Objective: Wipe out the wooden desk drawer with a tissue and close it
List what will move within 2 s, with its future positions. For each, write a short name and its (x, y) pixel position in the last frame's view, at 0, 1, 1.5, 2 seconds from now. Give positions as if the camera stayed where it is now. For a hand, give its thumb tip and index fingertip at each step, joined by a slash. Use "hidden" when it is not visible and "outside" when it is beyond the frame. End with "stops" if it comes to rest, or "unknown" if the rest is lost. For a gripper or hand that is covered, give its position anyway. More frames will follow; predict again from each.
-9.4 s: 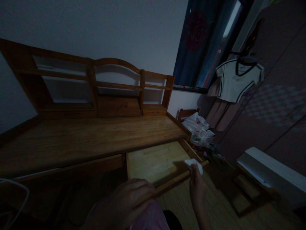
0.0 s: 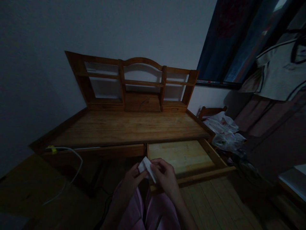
right hand: (152, 164)/(150, 163) (178, 165)/(175, 165) (178, 166)/(175, 168) (171, 201)/(168, 193)

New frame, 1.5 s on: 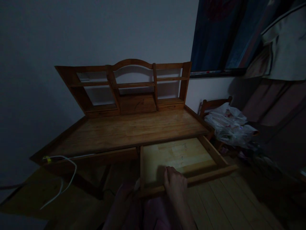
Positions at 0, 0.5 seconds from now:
right hand: (168, 170)/(166, 172) (159, 209)/(154, 201)

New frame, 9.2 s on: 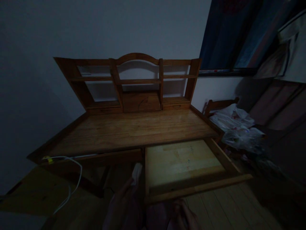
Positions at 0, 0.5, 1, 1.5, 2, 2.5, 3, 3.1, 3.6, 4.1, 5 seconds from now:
white tissue: hidden (153, 162) (151, 178) (140, 180) (138, 193) (137, 209) (142, 199) (142, 198) (145, 182) (146, 168) (163, 164)
wooden desk drawer: (189, 169) (189, 169) (189, 169) (189, 169) (185, 168) (183, 169) (183, 164) (183, 164) (181, 157) (180, 150) (181, 146)

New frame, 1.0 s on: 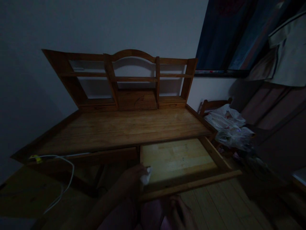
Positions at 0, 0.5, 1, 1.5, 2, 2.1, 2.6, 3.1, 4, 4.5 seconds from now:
white tissue: (146, 176) (134, 178) (133, 191) (131, 207) (136, 197) (137, 197) (139, 180) (141, 166) (158, 162) (176, 129)
wooden desk drawer: (183, 167) (183, 167) (180, 166) (178, 166) (177, 162) (177, 162) (176, 155) (175, 149) (176, 144) (176, 144)
left hand: (142, 178)/(150, 175) (123, 187)/(132, 177) unknown
right hand: (173, 205)/(168, 200) (178, 201)/(174, 198) (177, 192)/(174, 195) (175, 182)/(171, 189) (172, 173)/(171, 179) (172, 172)/(172, 178) (169, 159)/(169, 165) (167, 149)/(167, 155) (165, 150)/(161, 150) (180, 128)/(179, 130)

